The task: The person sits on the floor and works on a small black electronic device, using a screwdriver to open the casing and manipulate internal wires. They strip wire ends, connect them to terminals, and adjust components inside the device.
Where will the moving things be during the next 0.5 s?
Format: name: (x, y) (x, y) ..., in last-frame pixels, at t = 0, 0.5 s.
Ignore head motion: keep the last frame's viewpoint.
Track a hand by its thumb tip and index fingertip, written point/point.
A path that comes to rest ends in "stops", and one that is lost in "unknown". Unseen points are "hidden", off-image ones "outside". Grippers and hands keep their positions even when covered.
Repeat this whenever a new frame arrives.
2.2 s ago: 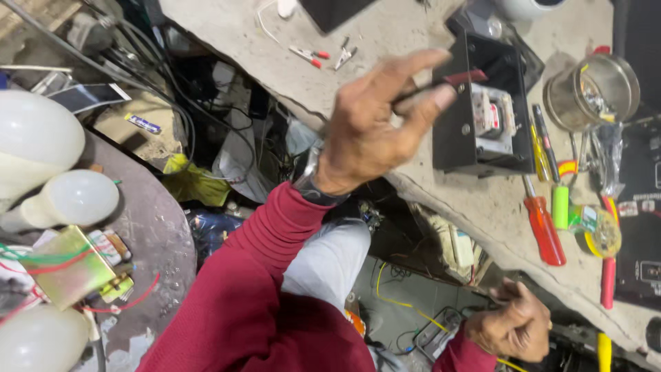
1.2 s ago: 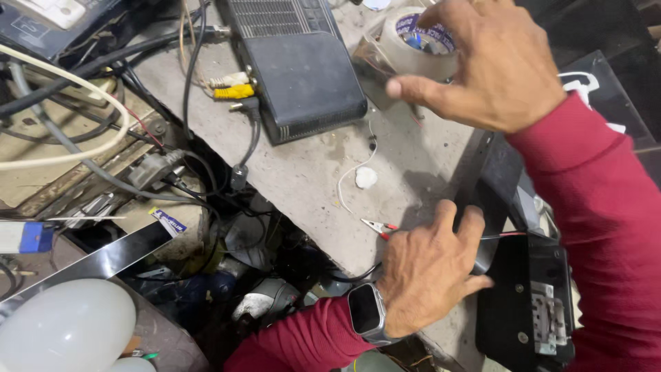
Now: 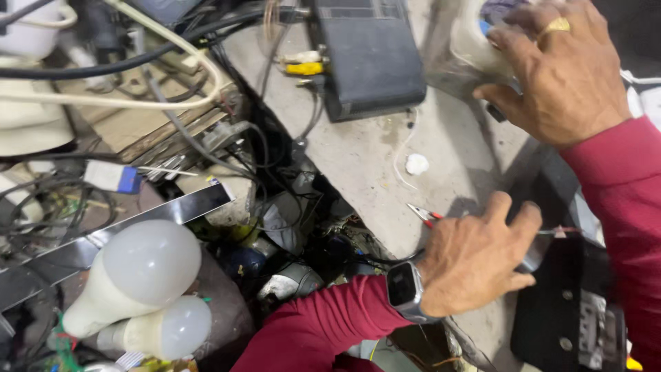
black cable with red wire ends: (544, 232) (503, 210)
clear plastic container with tape roll: (470, 46) (505, 108)
long black speaker bar: (547, 186) (557, 198)
left hand: (528, 282)/(526, 210) (497, 245)/(501, 197)
right hand: (487, 92)/(509, 35) outside

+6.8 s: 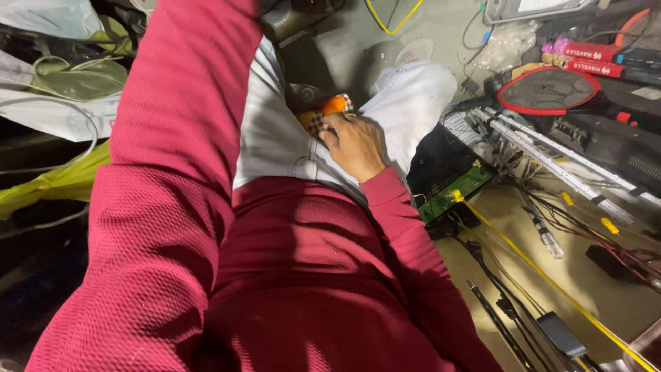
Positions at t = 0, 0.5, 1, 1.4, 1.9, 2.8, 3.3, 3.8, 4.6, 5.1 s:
right hand: (322, 133)/(328, 122) (324, 132)/(329, 121) (330, 109)/(334, 97) outside unknown

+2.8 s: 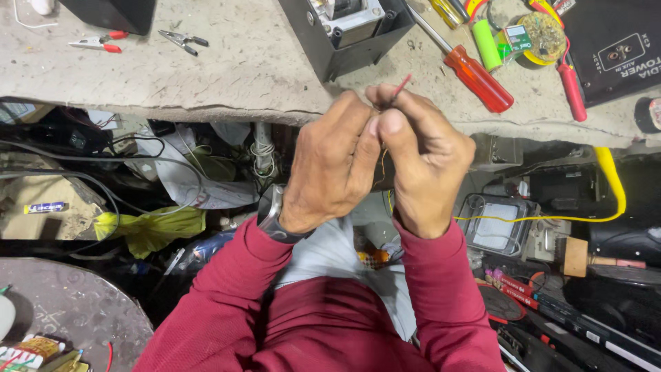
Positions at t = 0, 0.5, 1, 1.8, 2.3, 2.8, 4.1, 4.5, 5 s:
black box with transformer inside: (346, 29) (346, 29) (364, 45) (364, 48) (362, 50) (364, 41) (371, 49) (367, 54) (366, 52)
black cable with red wire ends: (390, 100) (371, 131) (365, 65) (370, 125) (366, 76) (365, 62) (336, 155) (367, 71) (366, 65)
left hand: (371, 119)/(371, 120) (336, 32)/(316, 41) (354, 35)/(363, 26) (355, 44)/(357, 45) (363, 40)/(355, 40) (348, 33)/(364, 28) (366, 44)/(357, 46) (360, 51)/(355, 51) (363, 52)/(364, 48)
right hand: (391, 119)/(390, 98) (374, 77)/(369, 75) (363, 65)/(363, 65) (364, 57)/(361, 77) (353, 81)/(381, 58) (367, 79)/(373, 72) (366, 63)/(370, 66) (364, 84)/(369, 87) (367, 72)/(378, 71)

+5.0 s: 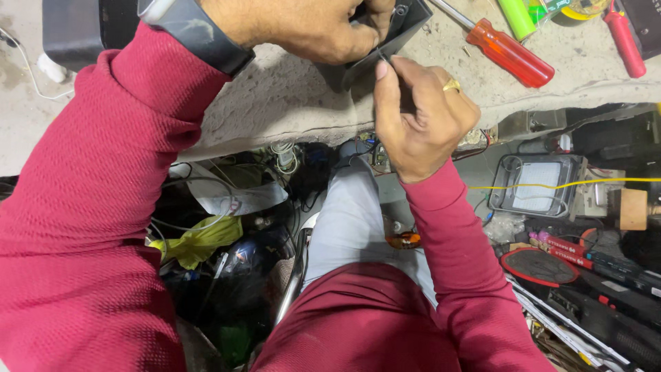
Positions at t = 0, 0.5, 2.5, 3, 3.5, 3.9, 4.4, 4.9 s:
black box with transformer inside: (382, 43) (376, 39) (381, 47) (415, 62) (415, 62) (412, 82) (398, 77) (392, 91)
black cable with red wire ends: (383, 58) (344, 143) (372, 146) (471, 107) (269, 120) (293, 136) (295, 130) (298, 136)
red-handled screwdriver: (500, 46) (500, 46) (500, 46) (500, 46) (488, 34) (523, 114) (448, 173) (448, 173)
left hand: (378, 41)/(378, 36) (376, 47)/(377, 37) (365, 42)/(340, 43) (402, 71)/(390, 44) outside/(272, 16) (368, 48)/(344, 46) (371, 44)/(349, 49) (377, 62)/(360, 59)
right hand: (385, 64)/(398, 62) (379, 60)/(386, 70) (384, 61)/(385, 68) (481, 104)/(475, 103) (481, 50)/(499, 35) (514, 133)/(529, 126) (440, 176)/(461, 165) (443, 176)/(458, 163)

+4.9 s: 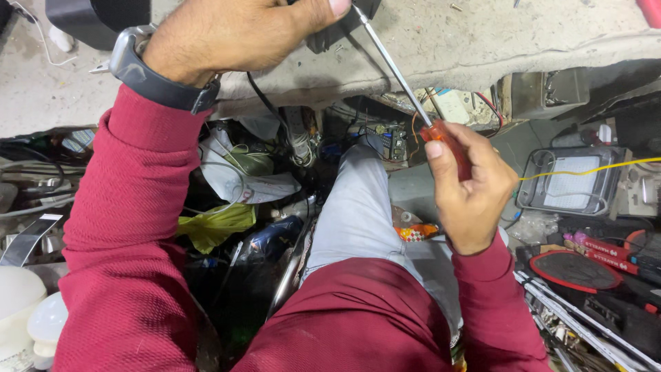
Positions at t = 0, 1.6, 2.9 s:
black box with transformer inside: (341, 23) (339, 14) (329, 29)
red-handled screwdriver: (438, 139) (441, 124) (479, 31)
left hand: (340, 6)/(327, 10) (332, 41)/outside outside/(275, 36)
right hand: (432, 144)/(448, 128) (454, 147)/(467, 105) (459, 37)/(485, 5)

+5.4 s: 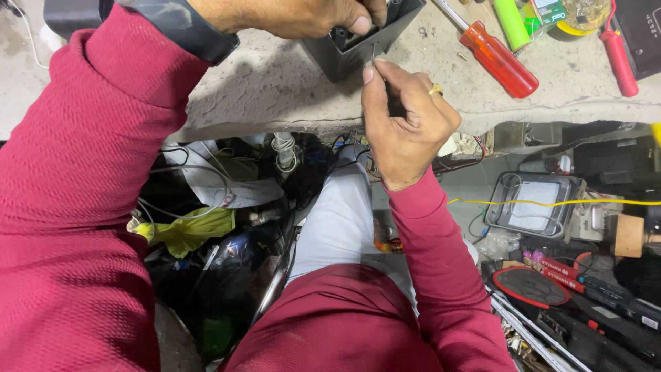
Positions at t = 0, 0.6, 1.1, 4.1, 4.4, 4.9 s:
black box with transformer inside: hidden (363, 40) (355, 40) outside outside (346, 9)
black cable with red wire ends: (373, 59) (381, 58) (380, 46) hidden (525, 5) (325, 86)
right hand: (372, 71)/(383, 61) (376, 74)/(393, 58) (379, 59)/(386, 46) unknown

